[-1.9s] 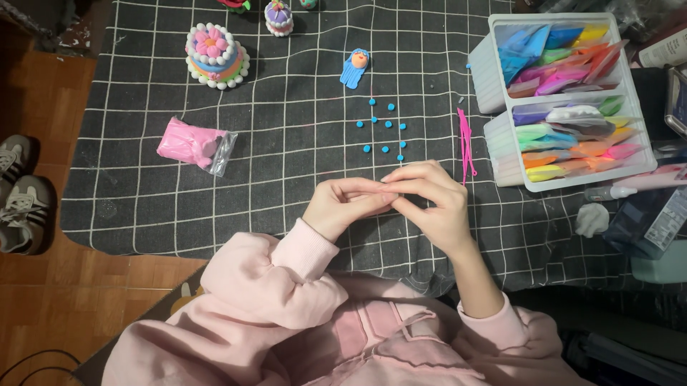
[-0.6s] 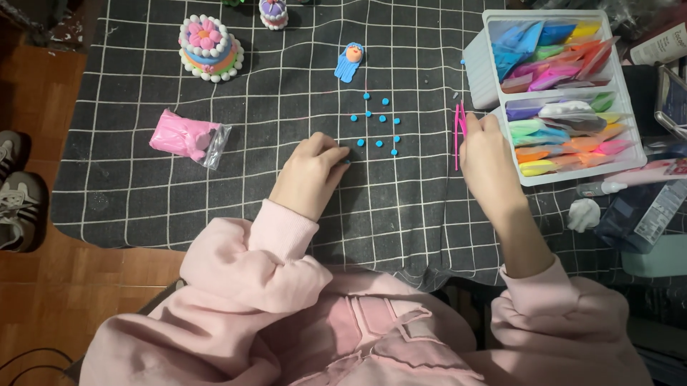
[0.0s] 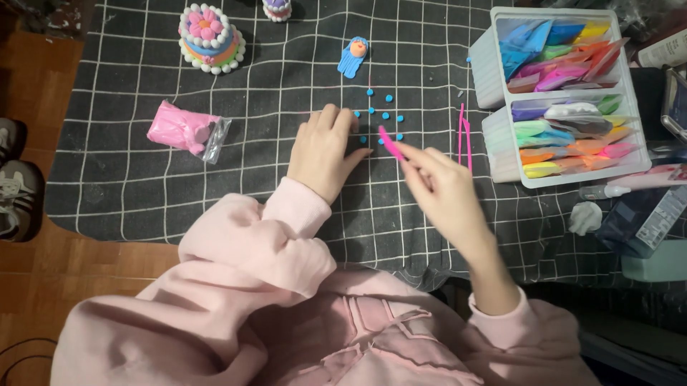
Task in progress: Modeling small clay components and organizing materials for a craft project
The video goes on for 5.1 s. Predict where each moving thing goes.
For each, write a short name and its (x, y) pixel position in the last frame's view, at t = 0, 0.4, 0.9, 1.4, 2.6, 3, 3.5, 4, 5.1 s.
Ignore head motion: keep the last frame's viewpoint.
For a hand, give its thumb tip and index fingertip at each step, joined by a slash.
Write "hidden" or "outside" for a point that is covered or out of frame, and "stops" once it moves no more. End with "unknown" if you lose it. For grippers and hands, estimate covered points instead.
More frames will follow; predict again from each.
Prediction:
pink plastic clay knife: (394, 149) (383, 148) (379, 154) (379, 156) (387, 154) (379, 159) (376, 159) (391, 155) (375, 156)
left hand: (368, 156)/(352, 131) (327, 134)/(327, 94) (341, 133)/(333, 97) (340, 130)/(337, 95) (337, 136)/(338, 104) (341, 129)/(346, 97) (343, 128)/(351, 97) (338, 139)/(349, 107) (347, 132)/(355, 100)
right hand: (408, 167)/(396, 150) (393, 157)/(382, 144) (393, 167)/(381, 155) (390, 170)/(381, 155) (396, 167)/(387, 150) (387, 174)/(378, 156) (381, 174)/(372, 154) (400, 171)/(391, 152) (389, 175)/(378, 158)

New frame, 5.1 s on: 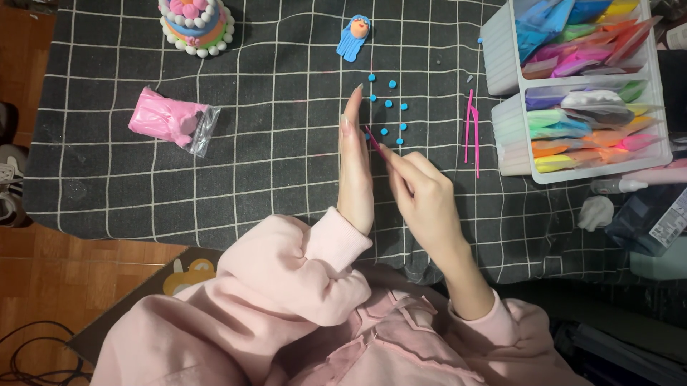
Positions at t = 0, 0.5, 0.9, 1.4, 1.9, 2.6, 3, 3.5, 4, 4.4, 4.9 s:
pink plastic clay knife: (378, 147) (412, 145) (437, 146) (433, 146) (406, 157) (366, 165) (363, 164) (360, 164) (368, 142) (367, 149) (383, 164)
small blue clay piece: (368, 135) (332, 115) stops
left hand: (347, 123)/(356, 85) (330, 121)/(340, 88) (378, 154)/(364, 127) (361, 135)/(354, 129) (329, 112)/(322, 77) (324, 142)/(335, 100) (327, 144)/(336, 100) (326, 145)/(335, 101) (315, 164)/(316, 119) (320, 158)/(311, 116) (322, 155)/(315, 112)
right hand: (392, 168)/(381, 149) (423, 159)/(414, 140) (449, 160)/(440, 141) (445, 161)/(437, 144) (417, 174)/(409, 154) (377, 182)/(367, 159) (373, 184)/(364, 161) (372, 185)/(363, 162) (390, 157)/(372, 142) (391, 163)/(375, 151) (397, 178)/(383, 163)

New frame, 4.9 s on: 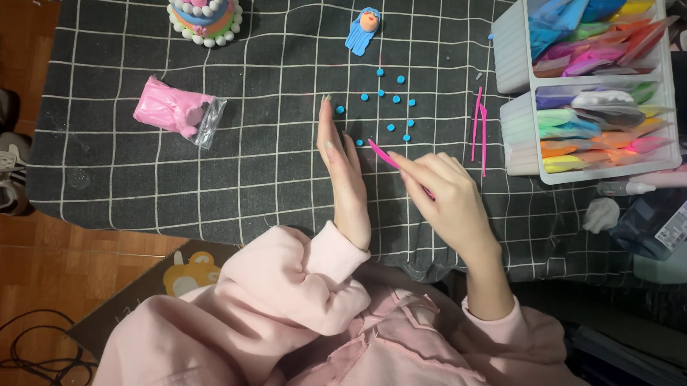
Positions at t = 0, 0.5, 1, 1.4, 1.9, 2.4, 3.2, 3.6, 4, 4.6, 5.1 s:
pink plastic clay knife: (390, 161) (378, 159) (373, 160) (372, 160) (386, 162) (374, 163) (375, 153) (414, 144) (405, 150) stops
small blue clay piece: (391, 128) (391, 128) (391, 128) (391, 128) (391, 128) (391, 128) (391, 128) (391, 128) (391, 128) (392, 136) (395, 143)
left hand: (329, 149)/(322, 106) (329, 150)/(327, 108) (333, 148)/(329, 106) (333, 148)/(329, 107) (326, 152)/(323, 113) (335, 151)/(331, 109) (332, 149)/(328, 106) (353, 144)/(350, 97) (374, 126)/(373, 87) (368, 130)/(375, 89) (368, 137)/(375, 95)
right hand: (404, 175)/(390, 159) (389, 175)/(381, 156) (386, 177)/(376, 158) (385, 178)/(374, 159) (397, 179)/(390, 158) (386, 179)/(376, 161) (388, 170)/(378, 150) (425, 159)/(418, 140) (415, 166)/(408, 149) stops

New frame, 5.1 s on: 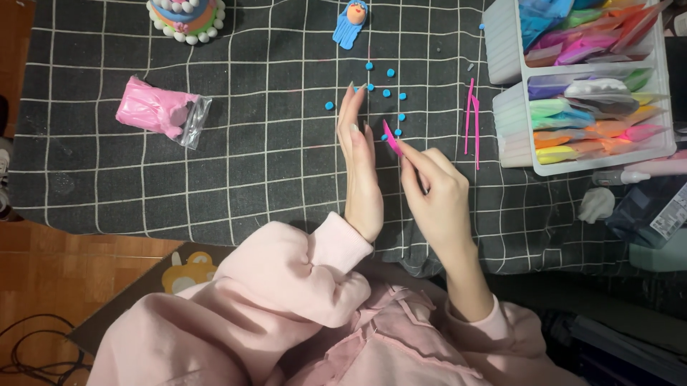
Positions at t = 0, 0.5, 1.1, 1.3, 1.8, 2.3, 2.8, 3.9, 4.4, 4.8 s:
pink plastic clay knife: (395, 146) (394, 154) (393, 155) (396, 151) (390, 154) (392, 153) (394, 163) (394, 164) (392, 163) (410, 162)
left hand: (354, 132)/(361, 89) (360, 139)/(366, 96) (361, 141)/(366, 99) (362, 145)/(368, 103) (365, 145)/(369, 103) (363, 144)/(368, 102) (362, 149)/(367, 107) (364, 155)/(368, 112) (363, 152)/(369, 111) (356, 161)/(367, 122)
right hand: (406, 161)/(398, 143) (407, 171)/(400, 153) (404, 170)/(397, 152) (407, 166)/(399, 147) (400, 171)/(392, 152) (403, 169)/(395, 150) (405, 180)/(397, 161) (405, 181)/(397, 161) (405, 181)/(397, 162) (420, 180)/(413, 159)

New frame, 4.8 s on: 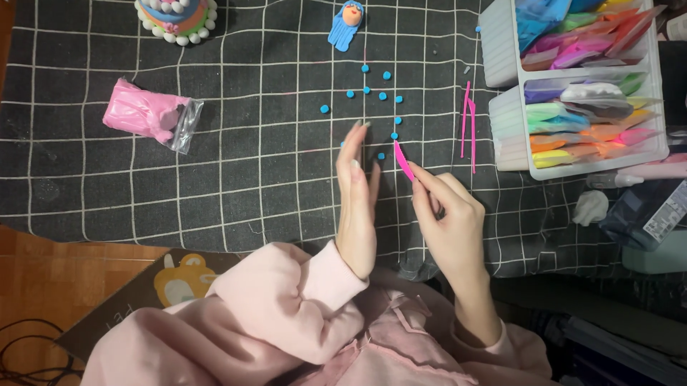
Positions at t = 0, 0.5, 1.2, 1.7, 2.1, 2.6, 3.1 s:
pink plastic clay knife: (407, 167) (395, 172) (392, 170) (442, 139) (404, 150) (399, 148) (391, 124)
small blue clay piece: (381, 157) (381, 157) (384, 156) (381, 154) (381, 154) (380, 151) (371, 128)
left hand: (352, 168)/(364, 127) (364, 162)/(370, 118) (367, 160)/(378, 118) (327, 162)/(342, 114) (164, 188)/(196, 126) (158, 192)/(189, 131) (167, 190)/(197, 134)
right hand: (417, 185)/(409, 164) (407, 188)/(400, 170) (400, 192)/(394, 173) (448, 166)/(438, 146) (385, 165)/(382, 144) (382, 154)/(381, 143) (377, 136)/(376, 115)

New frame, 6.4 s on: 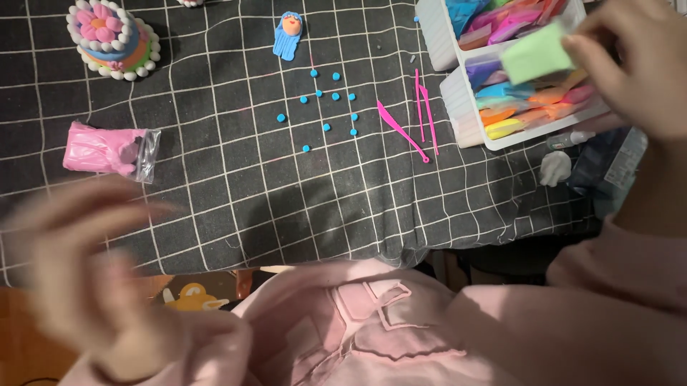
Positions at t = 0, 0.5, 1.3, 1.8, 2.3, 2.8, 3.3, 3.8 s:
bag of light green clay: (537, 55) (364, 218) (356, 222) (364, 226) (364, 218) (508, 72) (493, 83) (493, 83)
left hand: (177, 274)/(170, 243) (389, 245)/(383, 270) (363, 239)/(359, 270) (373, 241)/(369, 263) (377, 235)/(380, 256) (362, 228)/(364, 250) (360, 233)/(362, 244) (352, 232)/(356, 245)
right hand: (565, 42)/(578, 49) (382, 243)/(390, 252) (371, 240)/(380, 247) (377, 249)/(360, 215) (402, 225)/(393, 216) (545, 58)/(539, 51) (520, 91)/(516, 79) (518, 119)/(528, 118)

